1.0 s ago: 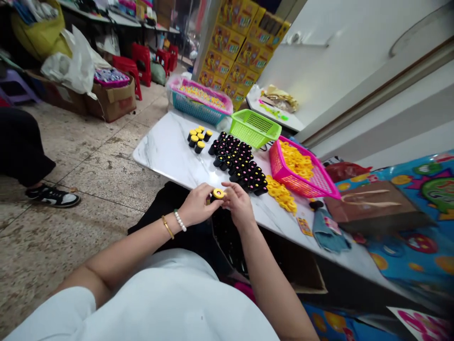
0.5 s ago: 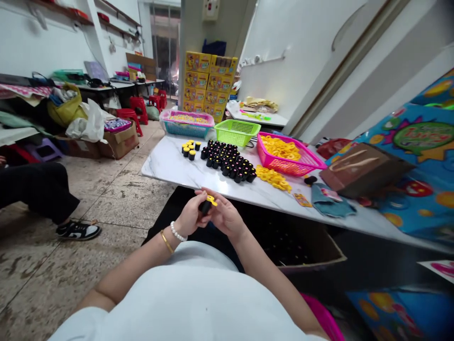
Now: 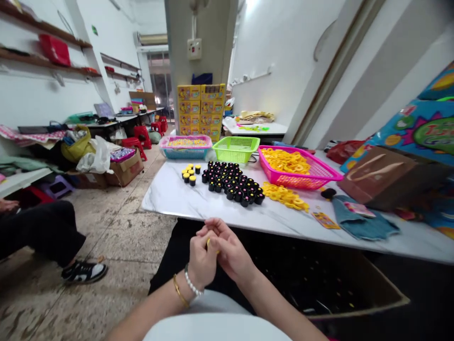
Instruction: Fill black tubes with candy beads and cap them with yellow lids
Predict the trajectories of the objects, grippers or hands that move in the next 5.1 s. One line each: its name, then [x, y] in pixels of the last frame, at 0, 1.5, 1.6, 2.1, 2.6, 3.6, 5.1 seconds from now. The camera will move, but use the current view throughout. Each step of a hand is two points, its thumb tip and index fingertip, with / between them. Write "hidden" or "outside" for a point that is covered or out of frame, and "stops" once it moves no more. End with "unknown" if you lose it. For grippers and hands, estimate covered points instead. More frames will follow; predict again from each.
yellow lid: [209, 243] [186, 179] stops
black tube: hidden [239, 204] [235, 202] [225, 206] [222, 206] [230, 213] [226, 209]
yellow lid: hidden hidden hidden hidden [278, 204] [246, 215] [227, 205]
left hand: [214, 236]/[215, 257] [191, 182]/[185, 179] [193, 181]/[185, 175] [228, 204]/[227, 198] [227, 204]/[223, 200] [231, 211]/[229, 206] [229, 209]/[229, 201]
right hand: [210, 239]/[208, 225] [241, 203]/[241, 205] [238, 201]/[237, 205] [269, 193]/[266, 194] [273, 202]/[274, 199] [247, 218]/[247, 214] [233, 212]/[228, 197]

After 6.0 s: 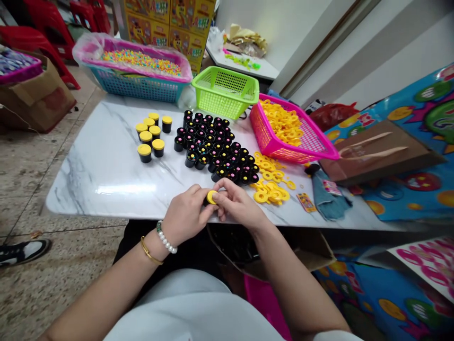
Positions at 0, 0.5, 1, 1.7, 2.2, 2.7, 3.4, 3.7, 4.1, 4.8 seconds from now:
black tube: [209, 200] [205, 199] [164, 177] [147, 159] stops
yellow lid: [212, 196] [209, 194] [164, 172] [141, 154] stops
black tube: [217, 175] [217, 175] [217, 175] [211, 191] [202, 198] [201, 200] [204, 199] [204, 201] [205, 199] [163, 172]
yellow lid: hidden hidden [262, 194] [259, 202] [231, 205] [204, 196] [205, 195] [205, 197] [205, 197] [163, 166]
left hand: [213, 202]/[213, 197] [209, 202]/[208, 197] [182, 176]/[170, 154] [217, 191]/[210, 186] [209, 203]/[205, 193] [208, 201]/[204, 199] [205, 196]/[208, 200] [208, 206]/[209, 196] [208, 205]/[208, 201] [170, 175]/[163, 158]
right hand: [209, 192]/[213, 192] [219, 197]/[219, 194] [257, 196]/[262, 192] [254, 204]/[260, 190] [235, 202]/[238, 221] [204, 192]/[205, 194] [203, 190]/[204, 192] [212, 191]/[205, 194] [199, 194]/[206, 190] [253, 192]/[260, 197]

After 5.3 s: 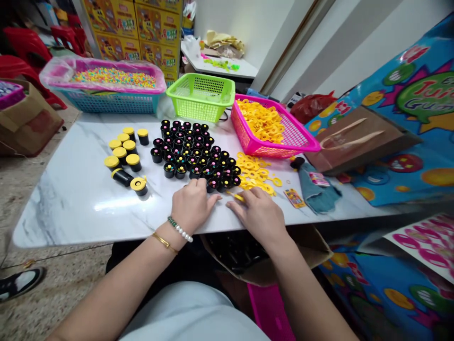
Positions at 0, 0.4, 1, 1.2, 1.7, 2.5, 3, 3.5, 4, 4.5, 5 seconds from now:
black tube: [211, 186] [213, 192] [193, 215] [192, 214] [191, 216] [190, 217] [188, 216] [191, 217] [188, 218] [186, 217] [178, 219]
yellow lid: [236, 197] [234, 205] [200, 217] [194, 216] [190, 214] [194, 215] [191, 215] [191, 216] [189, 213] [188, 216] [178, 215]
left hand: [216, 196]/[205, 186] [213, 198]/[207, 194] [191, 219]/[190, 213] [191, 220]/[190, 213] [191, 220]/[189, 213] [193, 221]/[188, 216] [191, 220]/[188, 216] [187, 208]/[189, 220] [192, 221]/[190, 209] [193, 221]/[191, 216] [152, 180]/[141, 176]
right hand: [233, 202]/[239, 198] [233, 207]/[233, 207] [194, 220]/[201, 216] [190, 217]/[195, 211] [183, 214]/[190, 208] [184, 210]/[197, 210] [182, 208]/[193, 211] [183, 205]/[195, 209] [194, 204]/[193, 213] [175, 214]/[190, 210] [174, 211]/[176, 216]

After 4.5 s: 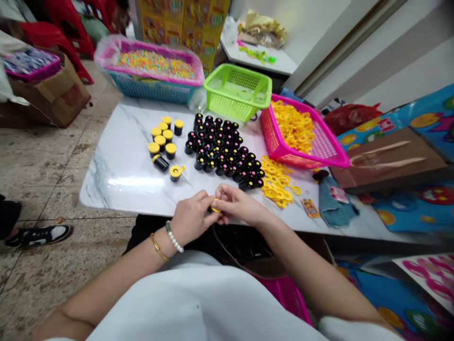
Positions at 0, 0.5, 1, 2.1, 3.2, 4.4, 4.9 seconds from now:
yellow lid: [155, 158] [155, 158] [155, 158] [155, 158] [158, 165] [165, 163] [165, 163]
black tube: [175, 176] [177, 175] [175, 205] [147, 184] [142, 160] stops
yellow lid: [175, 170] [178, 172] [176, 201] [147, 180] [140, 155] stops
black tube: [213, 208] [205, 209] [189, 185] [189, 185] [176, 169] [180, 169] [180, 169]
yellow lid: [216, 207] [207, 205] [190, 180] [190, 180] [176, 164] [181, 165] [181, 165]
black tube: [200, 163] [200, 163] [200, 163] [200, 163] [200, 163] [200, 163] [203, 172]
yellow lid: hidden hidden hidden hidden hidden [245, 209] [233, 218]
left hand: [219, 213]/[216, 208] [190, 172]/[179, 166] [181, 208]/[176, 203] [155, 186]/[150, 183] [164, 171]/[155, 177] [207, 173]/[197, 158] [204, 177]/[201, 169]
right hand: [210, 204]/[219, 203] [207, 201]/[204, 206] [193, 188]/[194, 184] [191, 194]/[199, 181] [173, 178]/[179, 158] [256, 212]/[249, 195] [226, 229]/[233, 215]

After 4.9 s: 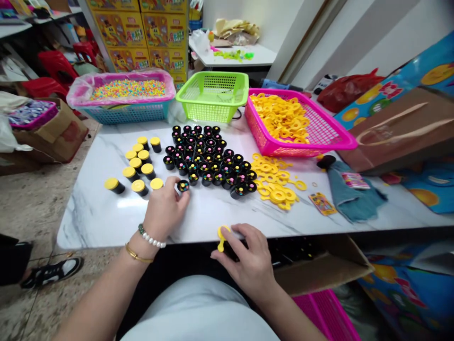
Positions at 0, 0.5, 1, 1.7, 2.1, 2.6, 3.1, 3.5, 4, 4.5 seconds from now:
black tube: [183, 187] [193, 215] [197, 218] [195, 220] [191, 221] [191, 221] [193, 219] [190, 221] stops
yellow lid: [223, 234] [213, 219] [200, 226] [194, 223] [193, 220] [192, 220] [191, 216] [192, 219] stops
left hand: [185, 192]/[181, 184] [197, 222]/[194, 212] [196, 224]/[195, 215] [194, 226]/[198, 216] [195, 226]/[197, 219] [196, 225]/[197, 221] [194, 214]/[199, 232] [199, 227]/[196, 216] [198, 225]/[198, 221] [198, 226]/[194, 224]
right hand: [218, 248]/[222, 230] [220, 222]/[216, 222] [202, 225]/[205, 212] [196, 221]/[191, 217] [188, 215]/[198, 215] [189, 214]/[197, 215] [188, 211]/[200, 212] [197, 209]/[200, 207] [182, 217]/[192, 212] [187, 228]/[194, 221]

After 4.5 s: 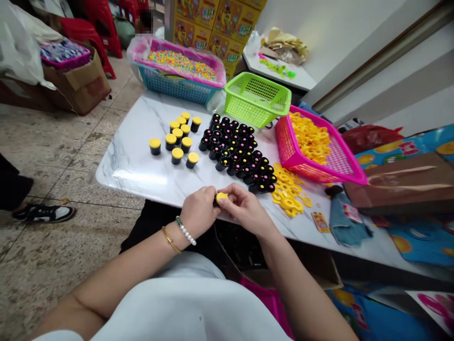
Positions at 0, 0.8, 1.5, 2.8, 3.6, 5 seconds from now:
black tube: [218, 201] [191, 170] stops
yellow lid: [222, 198] [193, 164] stops
black tube: [222, 164] [222, 164] [229, 165] [225, 189] [219, 197] [216, 200]
yellow lid: hidden [281, 199] [267, 198] [238, 202] [227, 205] [221, 199]
left hand: [219, 206]/[217, 203] [206, 185]/[199, 177] [230, 172]/[231, 165] [224, 195]/[227, 182] [217, 200]/[221, 194] [216, 203]/[217, 201]
right hand: [220, 200]/[221, 199] [275, 200]/[275, 197] [269, 202]/[272, 201] [235, 202]/[240, 199] [223, 205]/[220, 187] [221, 190]/[221, 192]

